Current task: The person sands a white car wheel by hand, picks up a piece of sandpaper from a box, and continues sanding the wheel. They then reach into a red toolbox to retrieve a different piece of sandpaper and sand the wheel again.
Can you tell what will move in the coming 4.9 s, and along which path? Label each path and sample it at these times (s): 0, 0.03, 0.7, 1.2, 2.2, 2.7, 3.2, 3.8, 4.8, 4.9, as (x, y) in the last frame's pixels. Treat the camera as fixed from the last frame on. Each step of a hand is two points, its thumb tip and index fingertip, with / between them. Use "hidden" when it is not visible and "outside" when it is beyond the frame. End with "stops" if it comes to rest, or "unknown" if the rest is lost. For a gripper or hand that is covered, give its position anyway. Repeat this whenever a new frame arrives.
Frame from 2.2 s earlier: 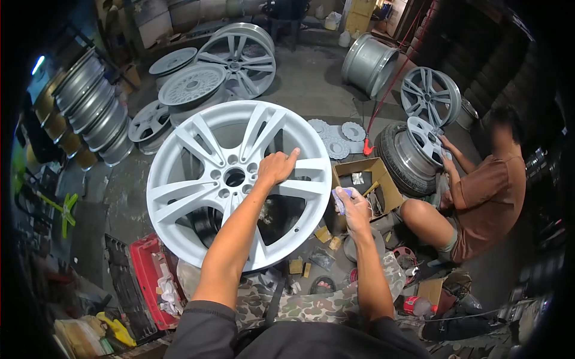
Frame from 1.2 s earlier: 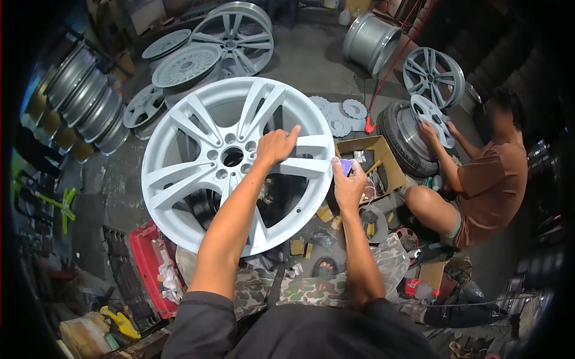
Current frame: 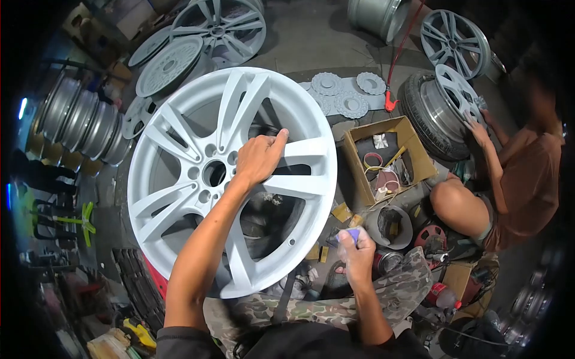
purple sandpaper piece: (351, 236) (353, 234) (356, 246) (365, 249) (344, 215) (343, 229) (343, 224) (338, 230) (360, 229) (356, 228)
left hand: (285, 132)/(274, 157) (285, 132)/(274, 157) (327, 196)/(332, 162) (346, 254)/(346, 227) (298, 165)/(287, 174) (301, 164)/(284, 175) (299, 165)/(288, 174) (301, 164)/(285, 177) stops
right hand: (337, 233)/(338, 240) (339, 230)/(340, 237) (349, 243)/(355, 245) (354, 246)/(356, 250) (325, 208)/(337, 217) (326, 216)/(336, 221) (328, 213)/(338, 224) (321, 220)/(333, 232) (358, 227)/(351, 229) (353, 230)/(350, 227)

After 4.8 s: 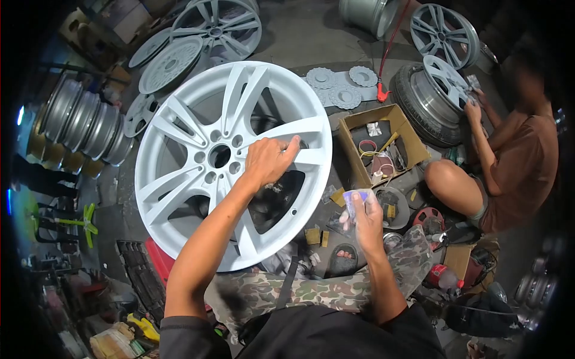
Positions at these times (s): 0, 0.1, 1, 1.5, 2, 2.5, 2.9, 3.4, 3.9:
purple sandpaper piece: (356, 197) (352, 196) (351, 187) (351, 190) (323, 199) (325, 188) (320, 196) (317, 214) (305, 223)
right hand: (354, 195)/(348, 198) (349, 197)/(347, 196) (349, 185)/(354, 188) (342, 188)/(347, 182) (333, 205)/(319, 196) (333, 197)/(322, 186) (332, 204)/(321, 195) (328, 214)/(318, 209) (315, 223)/(309, 215)

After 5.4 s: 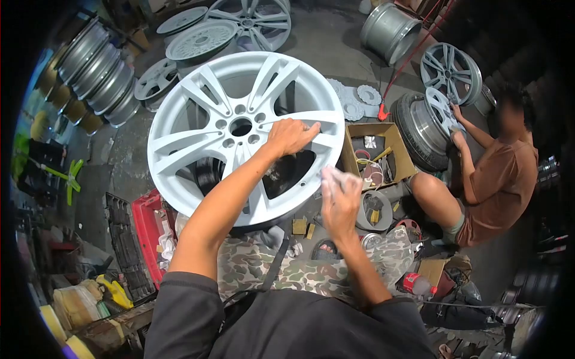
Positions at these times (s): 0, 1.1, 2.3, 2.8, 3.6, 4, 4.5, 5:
purple sandpaper piece: (326, 177) (365, 165) (385, 178) (380, 179) (363, 177) (358, 174) (348, 171) (340, 164)
left hand: (318, 128)/(304, 139) (316, 127)/(301, 141) (344, 134)/(334, 86) (292, 210)/(290, 145) (321, 182)/(312, 175) (305, 187)/(340, 163) (303, 165)/(336, 147) (301, 136)/(299, 127)
right hand: (325, 186)/(325, 174) (369, 169)/(366, 171) (384, 178)/(387, 176) (381, 181)/(384, 180) (360, 181)/(363, 178) (355, 175)/(352, 179) (345, 176)/(350, 179) (339, 171)/(339, 159)

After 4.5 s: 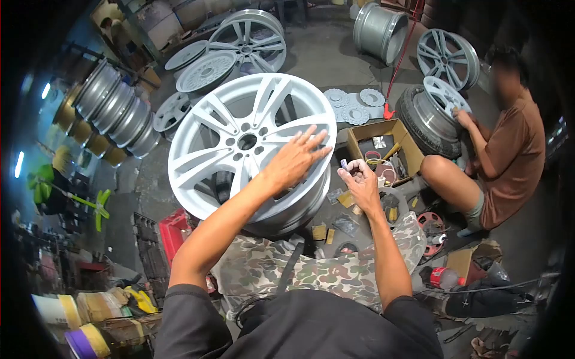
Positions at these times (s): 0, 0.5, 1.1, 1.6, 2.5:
purple sandpaper piece: (344, 166) (332, 159) (332, 166) (333, 157) (328, 166)
left hand: (301, 167)/(328, 145) (295, 141)/(294, 133) (285, 146)/(284, 137) stops
right hand: (342, 172)/(348, 173) (332, 165)/(330, 154) (329, 172)/(330, 162) (333, 162)/(333, 153) (326, 168)/(325, 159)

